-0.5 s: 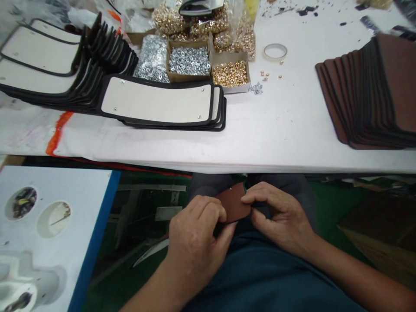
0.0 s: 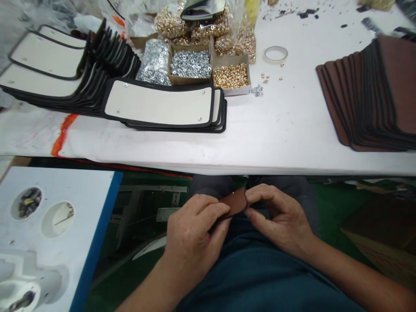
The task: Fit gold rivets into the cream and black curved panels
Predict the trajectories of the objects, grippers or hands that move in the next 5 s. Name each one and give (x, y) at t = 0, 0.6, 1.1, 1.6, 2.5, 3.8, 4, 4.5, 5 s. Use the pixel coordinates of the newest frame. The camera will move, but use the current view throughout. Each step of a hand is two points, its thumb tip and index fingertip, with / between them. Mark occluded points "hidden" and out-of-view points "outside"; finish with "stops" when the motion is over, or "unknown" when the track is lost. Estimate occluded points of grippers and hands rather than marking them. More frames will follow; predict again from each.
cream and brown curved panel with black trim: (213, 218) (208, 201) (204, 196) (202, 196) (208, 211) (214, 195) (215, 193) (215, 199) (216, 211)
left hand: (225, 215)/(230, 213) (211, 186)/(211, 187) (215, 187)/(221, 186) (215, 191)/(225, 189) (212, 218)/(225, 216) (221, 229)/(229, 226) (222, 224)/(233, 217) (221, 225)/(234, 217) (221, 226)/(229, 218)
right hand: (248, 208)/(247, 203) (232, 184)/(230, 186) (222, 187)/(218, 189) (224, 186)/(227, 181) (231, 205)/(228, 210) (247, 219)/(240, 217) (248, 218)/(240, 215) (243, 218)/(240, 218) (232, 222)/(235, 217)

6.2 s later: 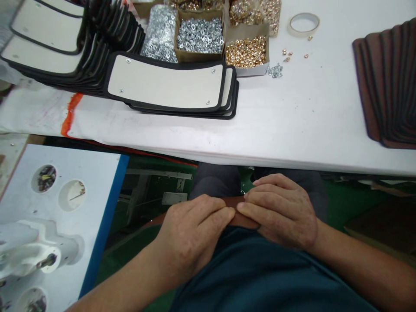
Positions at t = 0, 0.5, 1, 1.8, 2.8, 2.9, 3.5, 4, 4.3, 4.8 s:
cream and brown curved panel with black trim: (211, 212) (208, 211) (217, 195) (223, 189) (219, 183) (220, 183) (225, 195) (223, 197) (226, 200) (224, 206)
left hand: (222, 220)/(234, 216) (224, 221)/(236, 219) (226, 226)/(234, 224) (227, 212)/(238, 200) (222, 188)/(228, 189) (222, 188)/(228, 189) (226, 199)/(234, 194) (224, 212)/(235, 213) (222, 212)/(240, 207) (222, 213)/(237, 207)
right hand: (244, 218)/(238, 212) (241, 216)/(236, 215) (260, 217)/(248, 214) (243, 196)/(245, 207) (231, 187)/(229, 188) (232, 187)/(229, 187) (234, 193)/(234, 193) (240, 205)/(239, 209) (243, 206)/(242, 210) (236, 208)/(238, 205)

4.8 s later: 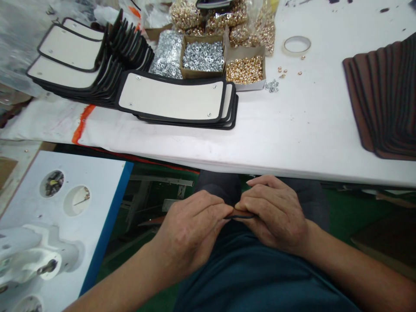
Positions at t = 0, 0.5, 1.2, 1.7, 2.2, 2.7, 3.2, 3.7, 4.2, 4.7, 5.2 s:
cream and brown curved panel with black trim: (224, 212) (230, 222) (222, 202) (233, 199) (272, 194) (240, 208) (241, 173) (219, 146) (224, 171) (221, 159) (230, 158)
small gold rivet: hidden hidden hidden hidden hidden (275, 185) (264, 170) (276, 152) (259, 137) (251, 129) (247, 126)
left hand: (222, 219)/(237, 214) (236, 235)/(223, 232) (227, 228)/(230, 221) (235, 228)/(241, 236) (260, 218)/(276, 224) (250, 187)/(247, 180) (245, 169)/(239, 176) (249, 181)/(270, 163) (246, 142)/(255, 112) (243, 115)/(236, 116) (248, 115)/(240, 122)
right hand: (236, 215)/(238, 212) (233, 228)/(237, 225) (246, 227)/(235, 216) (275, 230)/(261, 232) (292, 212)/(339, 236) (275, 187)/(279, 192) (265, 169)/(268, 177) (298, 158)/(290, 160) (271, 127)/(266, 132) (251, 130)/(250, 132) (248, 128)/(247, 131)

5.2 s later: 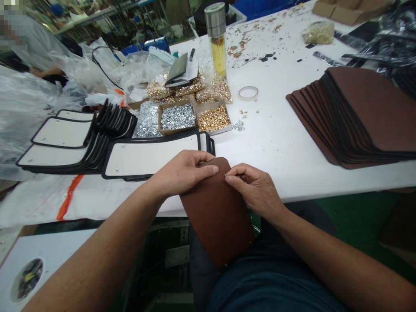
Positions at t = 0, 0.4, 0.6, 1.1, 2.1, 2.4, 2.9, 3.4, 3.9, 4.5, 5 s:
cream and brown curved panel with black trim: (216, 214) (217, 216) (217, 217) (223, 223) (221, 231) (223, 239) (218, 229) (207, 239) (184, 239) (186, 307) outside
small gold rivet: (226, 175) (224, 176) (224, 177) (223, 185) (222, 205) hidden hidden hidden (175, 307) (167, 232) (176, 229)
left hand: (222, 170)/(218, 174) (224, 173)/(218, 179) (225, 174)/(222, 177) (224, 182)/(229, 185) (225, 213)/(221, 214) (232, 220)/(226, 216) (217, 207)/(217, 203) (198, 251)/(195, 230) (155, 264)/(165, 234) (161, 240)/(163, 206) (175, 243)/(179, 207)
right hand: (226, 178)/(227, 179) (225, 178)/(225, 179) (226, 179)/(227, 180) (228, 182)/(225, 184) (226, 203)/(227, 202) (231, 207)/(230, 211) (233, 216)/(236, 223) (209, 254)/(205, 258) (181, 304)/outside (174, 232)/(174, 243) (182, 228)/(181, 238)

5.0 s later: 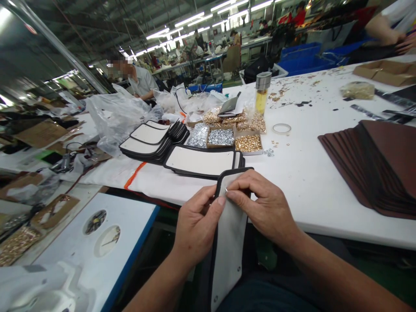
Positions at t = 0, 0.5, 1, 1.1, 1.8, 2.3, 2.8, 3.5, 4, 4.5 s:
cream and brown curved panel with black trim: (229, 236) (228, 235) (226, 238) (229, 239) (202, 156) (194, 157) (184, 148) (199, 164) (195, 156) (195, 156)
cream and brown curved panel with black trim: (395, 158) (395, 158) (395, 158) (395, 158) (395, 158) (395, 158) (395, 158) (395, 158) (395, 158) (415, 148)
left hand: (225, 198)/(227, 182) (225, 203)/(231, 184) (232, 211)/(237, 207) (232, 212)/(236, 208) (160, 176)/(166, 166) (166, 165)/(176, 159) (150, 142)/(145, 133) (197, 166)/(195, 155) (205, 170)/(206, 160) (261, 193)/(261, 194)
right hand: (229, 191)/(228, 195) (232, 190)/(235, 174) (237, 205)/(237, 206) (239, 208)/(237, 210) (254, 160)/(246, 152) (221, 172)/(217, 162) (226, 141)/(229, 139) (227, 154)/(235, 151) (270, 177)/(269, 176) (372, 167)/(397, 156)

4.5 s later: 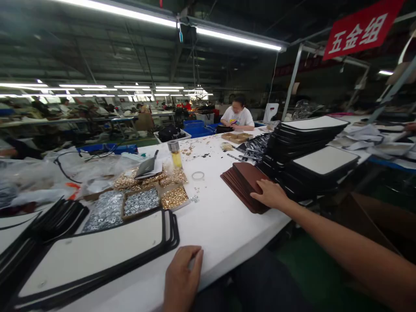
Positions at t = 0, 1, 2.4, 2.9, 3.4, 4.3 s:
cream and brown curved panel with black trim: (255, 179) (197, 276) (214, 259) (216, 262) (209, 258) (216, 256)
left hand: (202, 253)/(203, 253) (145, 282)/(119, 269) (177, 288)/(169, 279) (176, 286)/(170, 279) (184, 307)/(186, 304) (196, 304)/(201, 294)
right hand: (250, 192)/(254, 182) (225, 240)/(227, 245) (198, 250)/(200, 251) (199, 258)/(199, 262) (200, 293)/(197, 299) (212, 308)/(207, 311)

